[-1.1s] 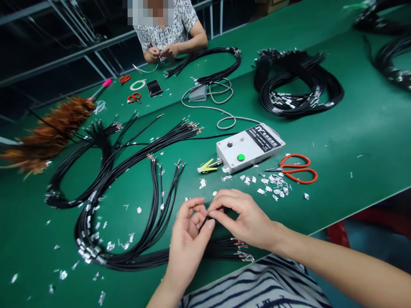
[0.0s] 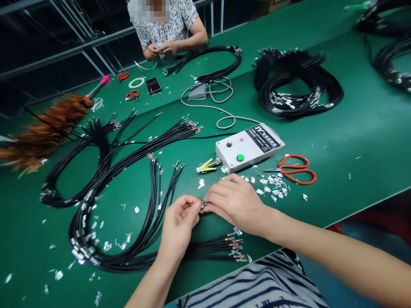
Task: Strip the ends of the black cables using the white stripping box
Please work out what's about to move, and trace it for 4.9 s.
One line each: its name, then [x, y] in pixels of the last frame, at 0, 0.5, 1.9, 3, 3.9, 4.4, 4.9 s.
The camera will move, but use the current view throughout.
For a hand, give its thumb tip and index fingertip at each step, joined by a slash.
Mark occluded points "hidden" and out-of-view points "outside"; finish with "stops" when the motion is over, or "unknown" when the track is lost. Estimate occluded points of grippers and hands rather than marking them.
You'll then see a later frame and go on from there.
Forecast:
black cable: [198, 210] [183, 187] [189, 172] [182, 197] stops
black cable: hidden hidden hidden [206, 223] [200, 205] [199, 204] [203, 208]
left hand: [204, 199]/[201, 206] [194, 185]/[196, 190] [194, 170]/[195, 174] [192, 215]/[197, 212] [208, 199]/[212, 204] [209, 197]/[212, 204] [209, 203]/[214, 209]
right hand: [205, 203]/[209, 202] [209, 175]/[210, 170] [251, 171]/[247, 174] [232, 213]/[226, 209] [226, 194]/[217, 187] [223, 206]/[210, 196] [218, 201]/[214, 197]

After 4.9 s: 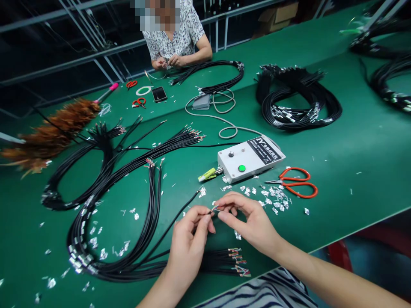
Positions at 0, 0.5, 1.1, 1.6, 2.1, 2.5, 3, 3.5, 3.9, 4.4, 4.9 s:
black cable: [204, 218] [203, 221] [205, 220] [203, 217] [205, 218] [203, 215] [201, 207] [187, 187] [190, 184] [193, 183] [194, 182]
left hand: [210, 214]/[214, 220] [212, 217]/[216, 221] [210, 217]/[216, 222] [210, 214]/[213, 220] [221, 211]/[218, 213] [210, 209]/[211, 214] [207, 199]/[203, 206] [191, 181]/[188, 186] [197, 179]/[193, 183] [199, 178]/[197, 181] [198, 179]/[197, 182]
right hand: [219, 212]/[215, 208] [227, 213]/[224, 208] [224, 214]/[217, 206] [212, 212]/[211, 212] [210, 216]/[215, 219] [216, 207]/[215, 215] [213, 202]/[218, 205] [213, 174]/[210, 173] [212, 172]/[215, 176] [213, 172]/[213, 175] [253, 178]/[247, 181]

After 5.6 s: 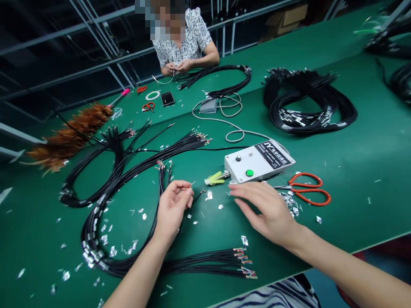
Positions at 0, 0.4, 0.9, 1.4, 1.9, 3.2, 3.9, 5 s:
black cable: [196, 198] [196, 198] [137, 192] hidden hidden hidden hidden hidden
black cable: [186, 188] [197, 216] [204, 226] [204, 215] [210, 208] [198, 186] [201, 185] [187, 201]
left hand: [194, 187]/[190, 186] [200, 205]/[201, 206] [140, 195]/[141, 199] [208, 209]/[207, 203] [217, 201]/[214, 206] [206, 181]/[201, 187] [208, 181]/[202, 185] [156, 193]/[154, 194]
right hand: [238, 197]/[230, 194] [213, 200]/[213, 203] [228, 209]/[227, 215] [219, 202]/[219, 209] [215, 204]/[215, 210] [218, 176]/[220, 180] [256, 176]/[251, 177] [245, 245]/[244, 250]

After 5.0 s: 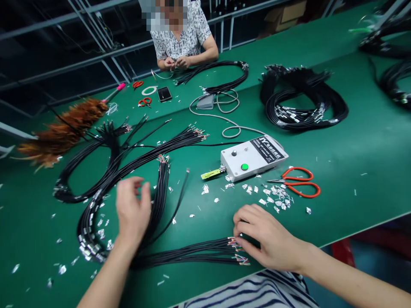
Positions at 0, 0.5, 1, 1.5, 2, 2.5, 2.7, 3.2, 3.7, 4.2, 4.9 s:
black cable: hidden [203, 219] [202, 215] [203, 216] [200, 216] [207, 228] [204, 224] [204, 216] [200, 210] [197, 196] [194, 181]
left hand: [153, 187]/[151, 188] [212, 213]/[212, 220] [213, 212]/[206, 216] [215, 214]/[207, 218] [210, 212]/[205, 219] [209, 227]/[219, 233] [207, 221]/[213, 226] [211, 211]/[209, 213] [205, 204]/[203, 215] [205, 194]/[204, 201] [203, 175]/[198, 182]
right hand: [239, 235]/[238, 240] [231, 230]/[223, 236] [219, 205]/[214, 206] [215, 211]/[212, 211] [207, 212]/[209, 216] [221, 227]/[220, 230] [214, 225]/[215, 227] [211, 219]/[215, 223] [212, 211]/[211, 203] [216, 182]/[215, 185] [215, 169]/[217, 173]

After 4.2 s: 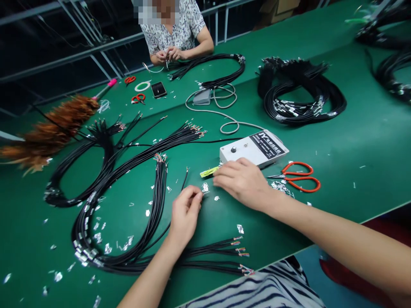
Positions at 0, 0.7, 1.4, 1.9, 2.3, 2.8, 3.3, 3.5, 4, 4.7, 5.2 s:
black cable: [196, 195] [193, 180] [195, 178] [185, 181] [196, 191] [193, 183] [192, 180] [193, 180] [194, 178] [195, 177] [186, 180]
left hand: [204, 193]/[204, 200] [201, 174]/[197, 181] [201, 175]/[199, 180] [194, 176]/[191, 182] [207, 187]/[202, 194] [201, 179]/[198, 185] [199, 176]/[196, 182] [199, 175]/[197, 181] [201, 174]/[199, 179] [202, 174]/[200, 179] [193, 175]/[191, 182]
right hand: [216, 181]/[215, 183] [214, 167]/[216, 170] [237, 167]/[230, 162] [254, 175]/[250, 178] [208, 191]/[210, 190] [214, 172]/[212, 168] [210, 174]/[212, 170] [215, 171]/[212, 169] [215, 168]/[215, 171] [252, 165]/[245, 169] [255, 172]/[249, 176]

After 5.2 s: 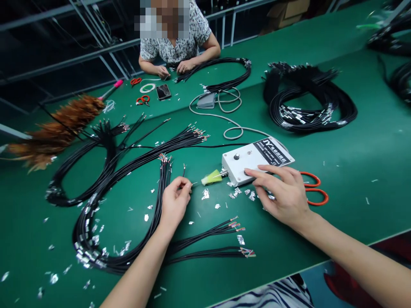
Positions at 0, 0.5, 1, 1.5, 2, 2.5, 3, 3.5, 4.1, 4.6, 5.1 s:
black cable: [184, 172] [184, 172] [147, 191] [147, 191] [152, 181] stops
black cable: [186, 187] [166, 192] [132, 196] hidden hidden hidden hidden hidden hidden hidden hidden
black cable: hidden hidden hidden hidden hidden [176, 246] [209, 220] [203, 218] [203, 217] [203, 219] [204, 221]
left hand: [194, 182]/[192, 188] [176, 204]/[178, 199] [138, 201]/[136, 210] [160, 212]/[158, 212] [155, 254]/[160, 260] [170, 244]/[163, 262] [213, 221]/[217, 226] [213, 214]/[213, 220] [212, 213]/[212, 219] [210, 217]/[211, 222] [213, 220]/[216, 208]
right hand: [258, 181]/[252, 186] [226, 237]/[215, 232] [227, 236]/[216, 237] [241, 228]/[230, 226] [232, 246]/[220, 246] [240, 230]/[227, 223] [229, 247]/[222, 251] [224, 212]/[215, 199] [221, 212]/[217, 203] [212, 211]/[211, 212] [209, 214]/[211, 217]

